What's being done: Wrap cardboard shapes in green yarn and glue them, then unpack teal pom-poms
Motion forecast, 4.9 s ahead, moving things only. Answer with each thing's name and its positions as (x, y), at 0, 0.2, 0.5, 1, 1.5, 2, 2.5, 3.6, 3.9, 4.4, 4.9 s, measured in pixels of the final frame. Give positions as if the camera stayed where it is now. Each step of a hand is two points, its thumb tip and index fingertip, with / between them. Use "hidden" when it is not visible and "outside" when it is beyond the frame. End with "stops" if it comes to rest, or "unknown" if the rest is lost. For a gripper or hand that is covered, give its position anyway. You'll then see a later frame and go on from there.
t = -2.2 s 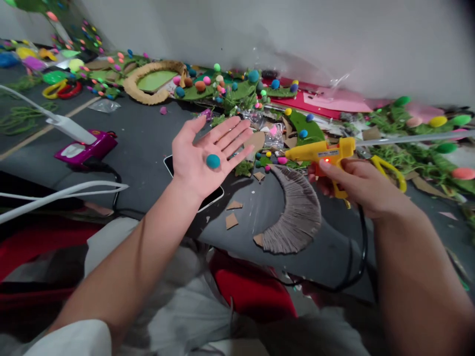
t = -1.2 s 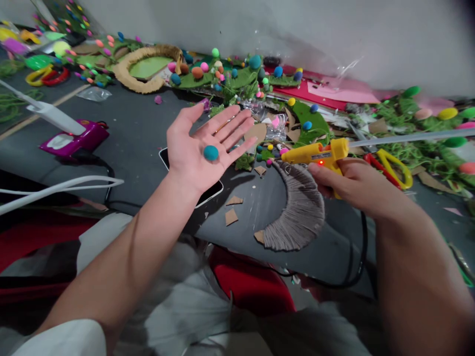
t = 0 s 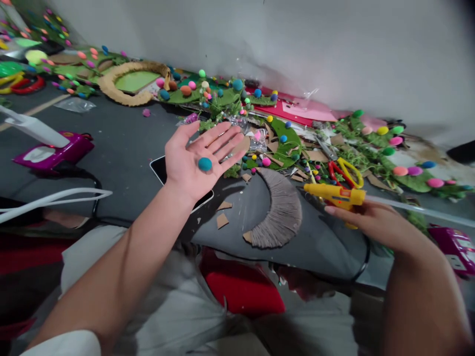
yellow glue gun: (341, 197) (351, 202) stops
teal pom-pom ball: (205, 164) (205, 165) (211, 167) (233, 173) (242, 163) (286, 149) (266, 177) (258, 181) (258, 180) (259, 181) (261, 177)
gray yarn-wrapped cardboard crescent: (283, 211) (283, 211) (283, 211) (283, 211) (283, 211) (289, 209) (288, 227) (284, 229) (284, 229) stops
left hand: (199, 123)/(225, 117) (198, 124)/(226, 118) (209, 129)/(234, 126) (232, 132)/(255, 135) (231, 121)/(255, 127) (281, 241)/(283, 210) (277, 272)/(277, 234) (273, 273)/(277, 233) (273, 274)/(277, 233) (274, 278)/(277, 233) (271, 271)/(276, 232)
right hand: (327, 208)/(329, 205) (332, 211)/(332, 207) (347, 216)/(358, 210) (245, 191)/(232, 166) (246, 170)/(241, 154) (285, 149)/(288, 145) (267, 183)/(262, 172) (265, 184)/(258, 175) (263, 182)/(257, 176) (264, 182)/(257, 176) (273, 173)/(265, 168)

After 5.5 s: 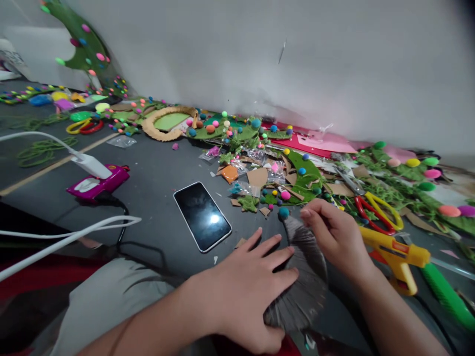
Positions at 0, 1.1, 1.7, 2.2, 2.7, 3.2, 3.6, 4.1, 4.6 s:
gray yarn-wrapped cardboard crescent: (310, 276) (304, 284) stops
clear plastic bag for teal clay: (243, 188) (238, 164) (265, 178) (268, 179) (239, 190) stops
small teal clay piece: (235, 188) (227, 174) (257, 190) (259, 198) hidden hidden hidden hidden hidden
clear plastic bag for pink clay: (276, 175) (276, 175) hidden hidden (276, 175) (275, 177) (262, 172) (265, 187) (268, 188)
small pink clay piece: (275, 167) (275, 167) hidden hidden (276, 170) (274, 171) (264, 172) (254, 181) (254, 184)
left hand: (290, 339)/(301, 280) (225, 172)/(228, 169) (254, 187)/(257, 186) (257, 190)/(255, 183) (231, 179)/(234, 173) (233, 183)/(236, 180) (251, 178)/(251, 170) (253, 179)/(248, 177) (254, 185)/(246, 184)
right hand: (302, 210)/(305, 222) (287, 219)/(306, 236) (261, 197)/(262, 203) (265, 199)/(272, 214) (278, 167)/(280, 163) (271, 166)/(274, 160) (267, 169)/(264, 166) (275, 193)/(274, 178) (273, 190)/(279, 184)

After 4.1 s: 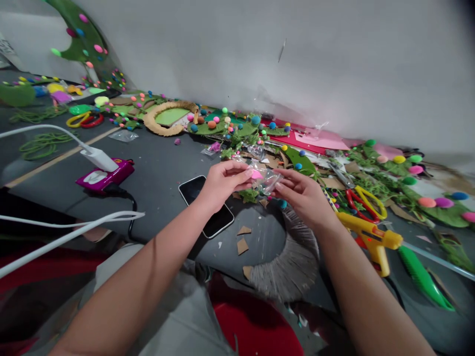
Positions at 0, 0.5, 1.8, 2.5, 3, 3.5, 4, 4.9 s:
clear plastic bag for teal clay: (241, 182) (241, 182) (241, 182) (241, 182) (241, 182) (241, 182) (241, 182) (258, 189)
small teal clay piece: hidden hidden hidden (231, 187) (231, 187) (231, 187) (229, 185) (244, 187)
clear plastic bag for pink clay: (265, 180) (268, 180) (272, 185) (253, 169) (213, 164) (206, 163) stops
small pink clay piece: (255, 174) (256, 176) (262, 181) (278, 175) (285, 178) (279, 184) hidden hidden
left hand: (255, 172)/(249, 171) (256, 177)/(248, 177) (262, 181)/(255, 180) (243, 166)/(238, 164) (228, 169)/(229, 157) (239, 194)/(233, 177) (233, 191)/(231, 175) (250, 195)/(252, 179)
right hand: (274, 185)/(273, 172) (273, 182)/(278, 177) (268, 189)/(266, 190) (282, 176)/(283, 175) (290, 171)/(283, 177) (280, 180)/(277, 177) (283, 177)/(276, 174) (272, 191)/(270, 187)

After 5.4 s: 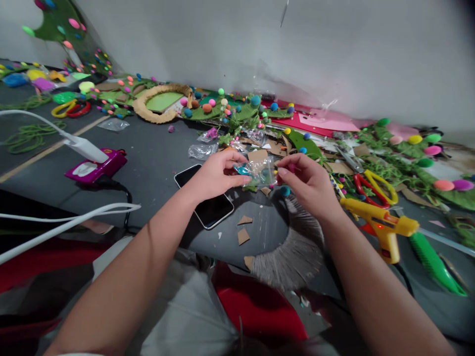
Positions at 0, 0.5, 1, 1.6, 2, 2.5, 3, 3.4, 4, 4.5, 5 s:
clear plastic bag for teal clay: (259, 173) (259, 175) (263, 178) (269, 180) (272, 176) (272, 177) (265, 184) (264, 179) (266, 174) (267, 176) (281, 177)
small teal clay piece: (243, 171) (243, 172) (248, 171) (257, 172) (257, 170) (259, 172) (261, 177) (259, 174) (251, 165) (253, 168) (264, 170)
left hand: (252, 181)/(247, 166) (253, 183)/(251, 169) (254, 179)/(255, 161) (258, 177)/(256, 166) (259, 174)/(251, 166) (261, 174)/(252, 168) (271, 182)/(258, 174) (267, 175)/(260, 170) (245, 151)/(247, 156) (255, 162)/(256, 159) (260, 166)/(257, 161)
right hand: (276, 172)/(277, 169) (272, 180)/(270, 174) (270, 181)/(268, 181) (267, 179)/(264, 176) (267, 183)/(266, 165) (267, 183)/(265, 168) (261, 190)/(259, 171) (263, 182)/(263, 176) (270, 179)/(267, 167) (270, 182)/(264, 171) (271, 183)/(266, 166)

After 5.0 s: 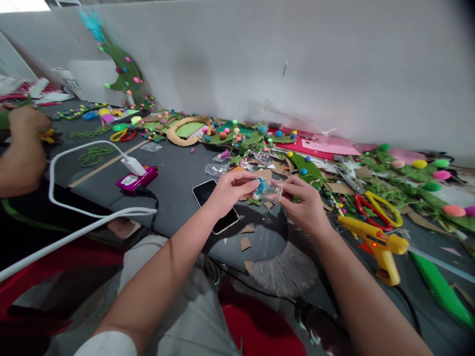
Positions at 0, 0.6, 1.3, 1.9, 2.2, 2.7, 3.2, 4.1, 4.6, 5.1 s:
clear plastic bag for teal clay: (271, 190) (272, 184) (270, 183) (286, 186) (286, 186) (289, 187) (294, 188) (293, 187) (294, 185) (299, 184)
small teal clay piece: (261, 185) (259, 177) (254, 174) (268, 181) (270, 182) (270, 189) (272, 186) (275, 188) (277, 187) (279, 183)
left hand: (261, 182)/(259, 178) (261, 187)/(257, 171) (259, 183)/(255, 169) (270, 187)/(266, 175) (272, 191)/(270, 176) (267, 185)/(266, 174) (263, 181)/(263, 174) (266, 184)/(267, 179) (275, 193)/(275, 190) (279, 195)/(276, 196)
right hand: (270, 196)/(266, 183) (273, 191)/(269, 179) (286, 182)/(282, 176) (271, 187)/(272, 192) (269, 190)/(277, 197) (272, 189)/(282, 200) (277, 183)/(283, 199) (278, 182)/(280, 195) (280, 180)/(279, 188) (286, 177)/(283, 183)

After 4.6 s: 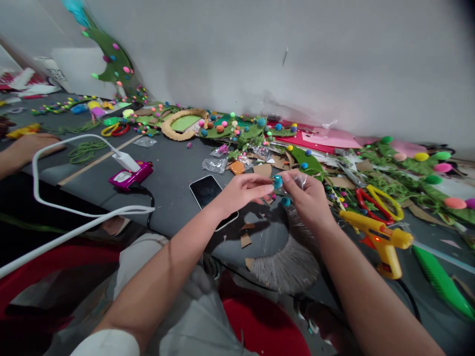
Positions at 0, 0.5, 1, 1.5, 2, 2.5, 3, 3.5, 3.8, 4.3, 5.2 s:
clear plastic bag for teal clay: (296, 180) (300, 178) (269, 191) (266, 191) (267, 192) (271, 202) (276, 200) (273, 200) (268, 201) stops
left hand: (276, 189)/(275, 185) (280, 190)/(277, 192) (267, 176)/(267, 179) (262, 173)/(260, 178) (268, 179)/(265, 179) (271, 183)/(271, 177) (268, 183)/(267, 174) (275, 192)/(271, 182) (268, 188)/(271, 176) (268, 182)/(269, 183) (270, 184)/(271, 182)
right hand: (281, 174)/(280, 183) (287, 171)/(284, 178) (275, 184)/(276, 183) (276, 183)/(279, 185) (276, 182)/(275, 180) (275, 180)/(276, 182) (270, 182)/(279, 188) (272, 181)/(272, 187) (273, 185)/(270, 185) (269, 187)/(272, 190) (267, 189)/(274, 180)

